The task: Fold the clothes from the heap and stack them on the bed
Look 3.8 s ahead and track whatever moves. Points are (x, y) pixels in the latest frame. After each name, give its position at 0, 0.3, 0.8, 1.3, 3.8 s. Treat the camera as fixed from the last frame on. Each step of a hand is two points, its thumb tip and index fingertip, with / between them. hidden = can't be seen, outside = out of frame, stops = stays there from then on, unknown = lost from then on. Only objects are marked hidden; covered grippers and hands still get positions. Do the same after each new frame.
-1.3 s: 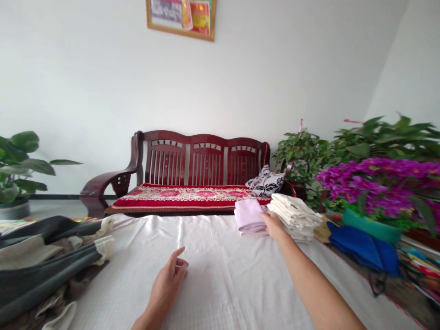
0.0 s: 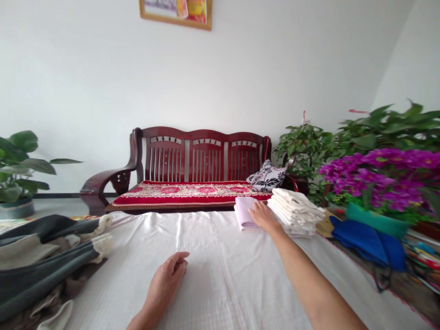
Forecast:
right hand: (249, 209)/(251, 202) (250, 213)/(249, 208) (247, 214)/(247, 206) (243, 220)/(240, 211) (215, 278)/(212, 263)

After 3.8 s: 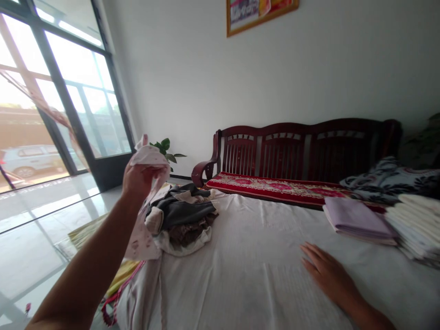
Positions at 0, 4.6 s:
pale pink patterned pants: (146, 197) (304, 278)
left hand: (147, 156)/(153, 150) (212, 263)/(209, 267)

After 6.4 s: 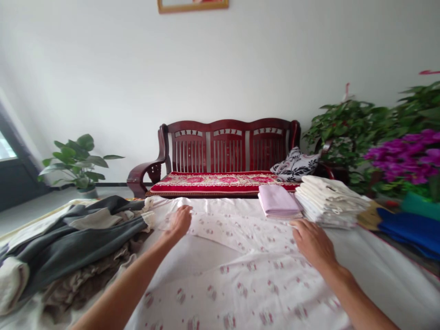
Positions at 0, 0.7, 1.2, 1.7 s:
left hand: (190, 213)/(194, 210) (193, 221)/(193, 211) (188, 217)/(187, 210) (234, 229)/(234, 218)
right hand: (295, 228)/(290, 224) (283, 242)/(275, 231) (289, 235)/(283, 224) (286, 240)/(279, 226)

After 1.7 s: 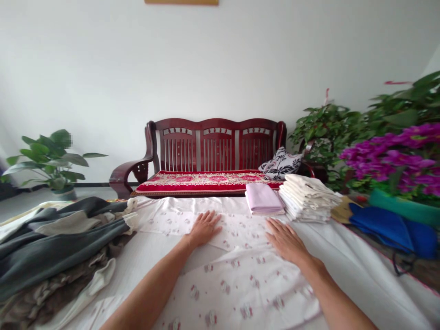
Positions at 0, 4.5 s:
pale pink patterned pants: (230, 261) (225, 227)
left hand: (221, 228)/(221, 216) (152, 207)/(154, 211)

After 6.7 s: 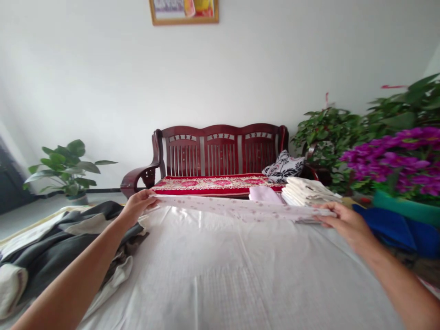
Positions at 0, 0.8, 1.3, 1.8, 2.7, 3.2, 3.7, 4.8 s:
pale pink patterned pants: (235, 209) (234, 247) stops
left hand: (158, 200)/(155, 199) (140, 250)/(149, 253) (222, 222)/(229, 222) (235, 227)/(235, 227) unknown
right hand: (316, 216)/(319, 213) (332, 257)/(325, 254) (256, 260)/(252, 254) (259, 261)/(259, 263) (258, 264)/(258, 266) (257, 255)/(261, 263) (309, 237)/(313, 242) (312, 238)/(312, 242)

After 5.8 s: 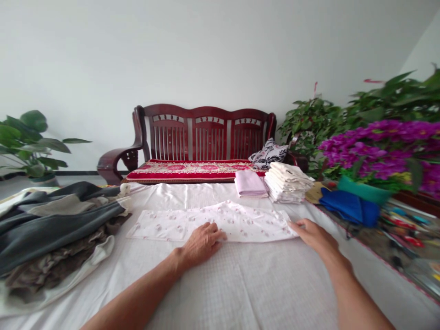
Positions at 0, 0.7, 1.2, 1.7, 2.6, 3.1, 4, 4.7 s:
pale pink patterned pants: (217, 223) (226, 224) (220, 225) (216, 224) (220, 228) (218, 227) (216, 228) (212, 225)
left hand: (219, 243)/(225, 240) (213, 225)/(214, 216) (161, 234)/(160, 219) (175, 210)/(182, 209) (229, 210)/(227, 213) (231, 209)/(232, 206) (224, 207)/(230, 198) (170, 217)/(169, 206)

